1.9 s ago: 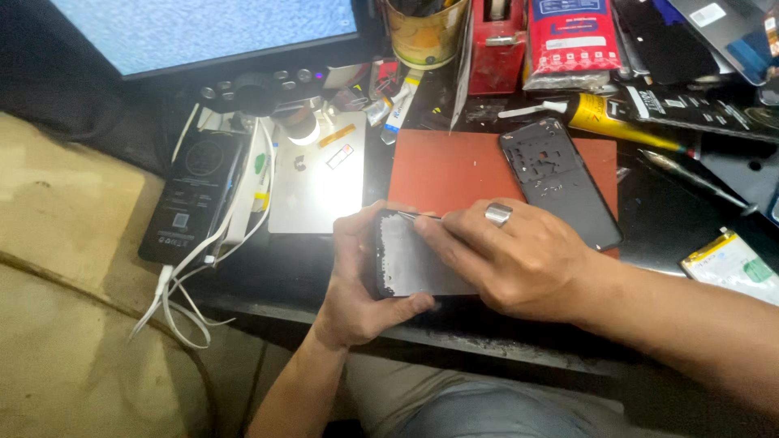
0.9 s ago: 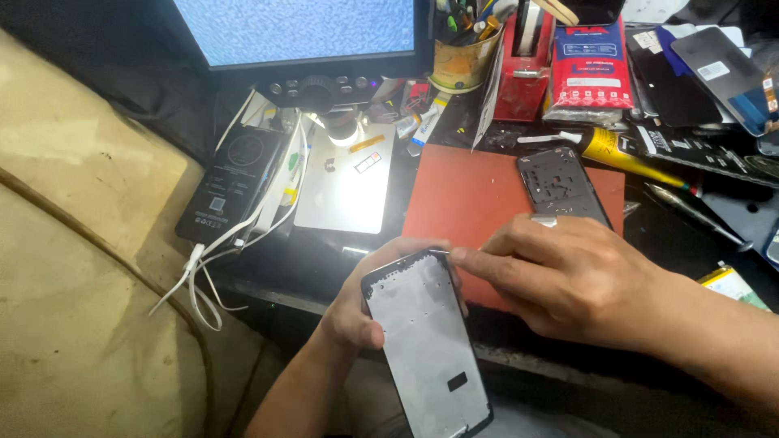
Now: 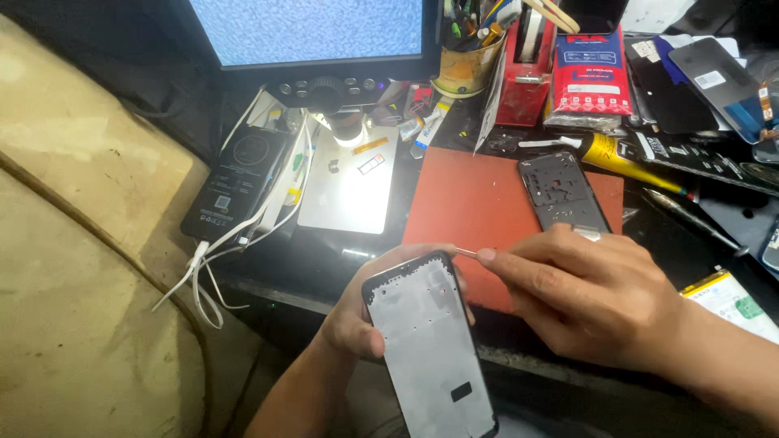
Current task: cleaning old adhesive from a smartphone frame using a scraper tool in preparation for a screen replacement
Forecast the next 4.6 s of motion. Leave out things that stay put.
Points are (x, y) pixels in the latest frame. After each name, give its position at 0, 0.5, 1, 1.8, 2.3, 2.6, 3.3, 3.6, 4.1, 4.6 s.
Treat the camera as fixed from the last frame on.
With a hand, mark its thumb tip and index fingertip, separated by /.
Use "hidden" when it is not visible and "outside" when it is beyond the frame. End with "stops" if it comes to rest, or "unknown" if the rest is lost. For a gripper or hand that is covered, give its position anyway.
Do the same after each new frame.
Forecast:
smartphone frame with silver plate: (430, 348) (450, 337) (454, 337) (457, 332) (450, 340) (448, 340) (446, 338) (445, 338) (438, 340) (435, 333)
metal tweezers used as scraper: (471, 253) (460, 251) (458, 249) (484, 239) (469, 242) (469, 247) (469, 246) (463, 249) (471, 248) (501, 229)
left hand: (376, 345)/(455, 248) (415, 362)/(448, 237) (416, 357)/(452, 235) (407, 328)/(462, 225) (401, 332)/(465, 231) (396, 329)/(463, 233) (396, 331)/(463, 232) (397, 325)/(462, 232) (388, 321)/(465, 235) (383, 312)/(459, 225)
right hand: (512, 268)/(487, 254) (494, 288)/(473, 253) (491, 273)/(468, 254) (511, 260)/(494, 242) (507, 266)/(484, 244) (503, 265)/(484, 245) (503, 265)/(482, 249) (504, 270)/(479, 250) (502, 262)/(484, 246) (522, 245)/(517, 230)

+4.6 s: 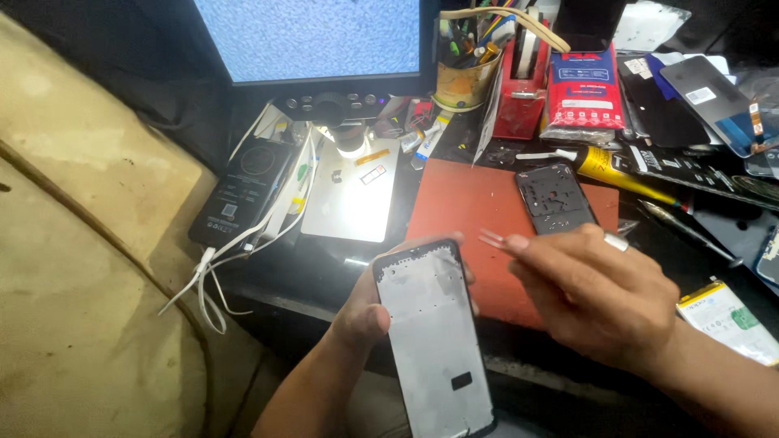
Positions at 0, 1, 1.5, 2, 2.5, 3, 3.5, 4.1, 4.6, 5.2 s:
smartphone frame with silver plate: (433, 341) (433, 270) (428, 268) (430, 270) (438, 281) (456, 287) (457, 288) (442, 283) stops
metal tweezers used as scraper: (497, 240) (464, 240) (453, 240) (473, 230) (498, 254) (519, 277) (518, 275) (495, 254) (489, 248) (473, 234)
left hand: (383, 320)/(458, 236) (422, 312)/(378, 247) (420, 310)/(376, 243) (420, 310)/(376, 243) (443, 333)/(382, 273) (479, 339)/(406, 302) (481, 338)/(407, 304) (468, 328)/(386, 283) stops
right hand: (518, 256)/(512, 241) (544, 271)/(516, 242) (492, 267)/(466, 242) (499, 250)/(482, 228) (548, 315)/(521, 269) (549, 300)/(530, 281) (545, 303)/(529, 280) (525, 273)/(526, 283) (516, 269)/(516, 278) (512, 255)/(508, 258)

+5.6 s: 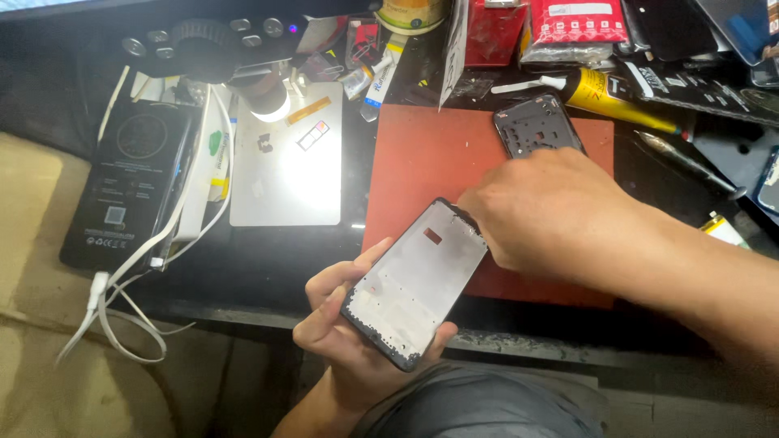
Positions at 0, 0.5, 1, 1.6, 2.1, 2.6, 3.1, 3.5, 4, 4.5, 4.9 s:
smartphone frame with silver plate: (415, 285) (417, 287) (413, 290) (408, 285) (406, 284) (408, 283) (415, 281) (431, 287) (429, 288) (430, 288) (449, 297)
metal tweezers used as scraper: (456, 207) (482, 228) (482, 230) (464, 219) (475, 224) (450, 201) (466, 215) (491, 235) (476, 224) (487, 231) (495, 237)
left hand: (455, 332)/(340, 297) (456, 333)/(343, 303) (455, 335)/(339, 305) (450, 335)/(336, 300) (449, 332)/(336, 299) (445, 332)/(332, 293) (461, 321)/(340, 288) (479, 329)/(364, 310) (477, 329)/(364, 315) (474, 331)/(362, 314) (494, 334)/(391, 335)
right hand: (498, 224)/(500, 235) (524, 252)/(525, 257) (531, 255)/(520, 256) (514, 247)/(487, 231) (528, 250)/(497, 235) (493, 209)/(478, 213) (505, 240)/(477, 224) (533, 249)/(522, 254) (525, 248)/(494, 231) (529, 244)/(530, 255) (547, 255)/(540, 262)

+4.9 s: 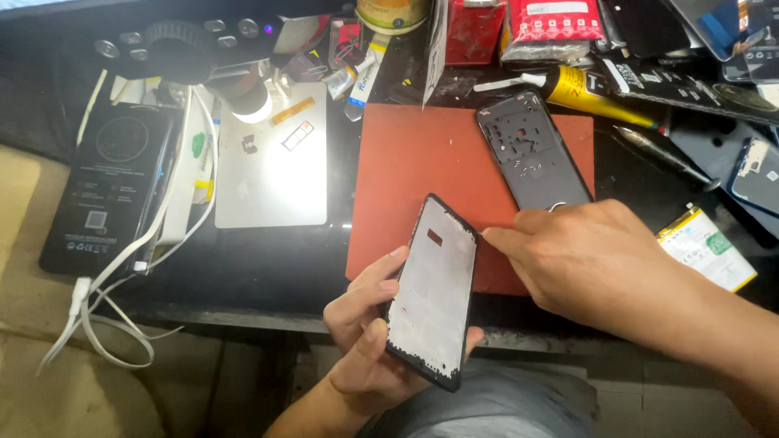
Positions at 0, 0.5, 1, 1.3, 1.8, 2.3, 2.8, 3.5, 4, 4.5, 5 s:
smartphone frame with silver plate: (431, 292) (423, 290) (412, 286) (407, 284) (403, 281) (400, 281) (390, 279) (379, 270) (374, 275) (392, 260) (376, 261)
metal tweezers used as scraper: (480, 234) (468, 224) (453, 214) (450, 214) (455, 214) (432, 198) (419, 197) (432, 189) (458, 233) (444, 236) (435, 202)
left hand: (477, 328)/(373, 330) (470, 331)/(363, 325) (458, 322)/(345, 315) (452, 321)/(333, 302) (449, 320)/(329, 295) (445, 318)/(325, 293) (424, 315)/(314, 288) (402, 306)/(305, 272) (402, 325)/(328, 226) (431, 306)/(336, 201) (403, 309)/(300, 206)
right hand: (530, 250)/(524, 257) (508, 239)/(513, 248) (500, 237)/(492, 236) (500, 236)/(487, 232) (503, 237)/(493, 234) (485, 223)/(470, 221) (473, 205)/(431, 197) (463, 201)/(439, 189) (495, 256)/(459, 239) (483, 254)/(454, 243) (467, 229)/(435, 208)

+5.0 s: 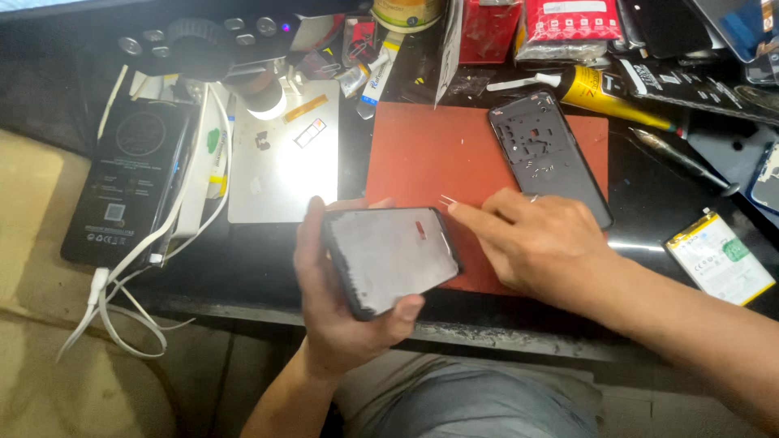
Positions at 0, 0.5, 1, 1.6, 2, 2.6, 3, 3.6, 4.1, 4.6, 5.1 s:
smartphone frame with silver plate: (389, 258) (347, 280) (348, 283) (389, 341) (404, 354) (438, 346) (435, 344) (434, 334) (434, 335) (435, 339) (429, 336)
metal tweezers used as scraper: (448, 201) (507, 222) (519, 201) (524, 194) (532, 197) (457, 258) (455, 245) (455, 238) (447, 242) (436, 251) (443, 241)
left hand: (415, 306)/(315, 201) (289, 328)/(257, 200) (292, 335)/(257, 202) (315, 316)/(381, 200) (342, 302)/(425, 224) (400, 288)/(439, 228) (399, 284)/(443, 230) (410, 272)/(452, 224) (411, 274)/(447, 224) (412, 275)/(450, 228) (392, 272)/(442, 234)
right hand: (479, 229)/(448, 206) (478, 249)/(468, 234) (511, 216)/(539, 224) (537, 220)/(522, 179) (536, 225)/(523, 220) (497, 280)/(474, 260) (502, 277)/(466, 254) (507, 268)/(469, 245) (504, 279)/(460, 247) (488, 293)/(447, 260) (486, 272)/(458, 252)

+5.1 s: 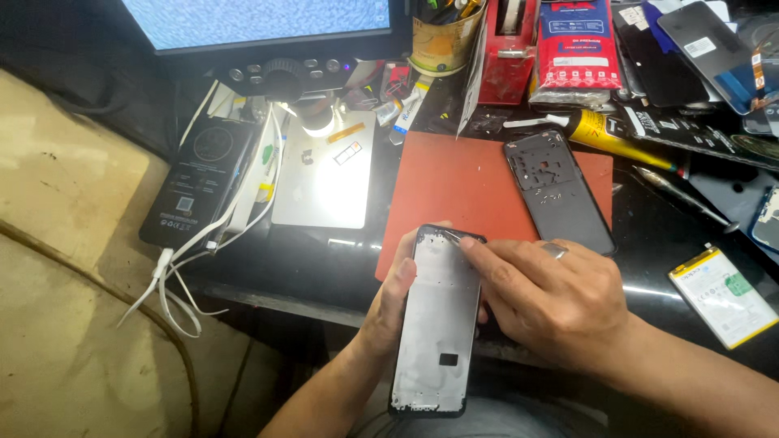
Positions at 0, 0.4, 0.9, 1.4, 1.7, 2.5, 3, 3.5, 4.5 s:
metal tweezers used as scraper: (454, 237) (449, 238) (444, 239) (438, 241) (438, 240) (452, 239) (447, 250) (451, 240) (458, 243)
left hand: (409, 260)/(454, 237) (426, 266)/(458, 233) (423, 267)/(455, 234) (419, 269)/(452, 234) (419, 269)/(453, 233) (418, 269)/(453, 232) (427, 271)/(464, 238) (425, 273)/(458, 230) (414, 272)/(452, 234)
right hand: (489, 267)/(466, 246) (492, 272)/(459, 247) (481, 280)/(454, 247) (474, 262)/(450, 248) (470, 260)/(450, 245) (491, 262)/(466, 243) (469, 327)/(457, 252) (482, 293)/(462, 242) (493, 273)/(470, 250)

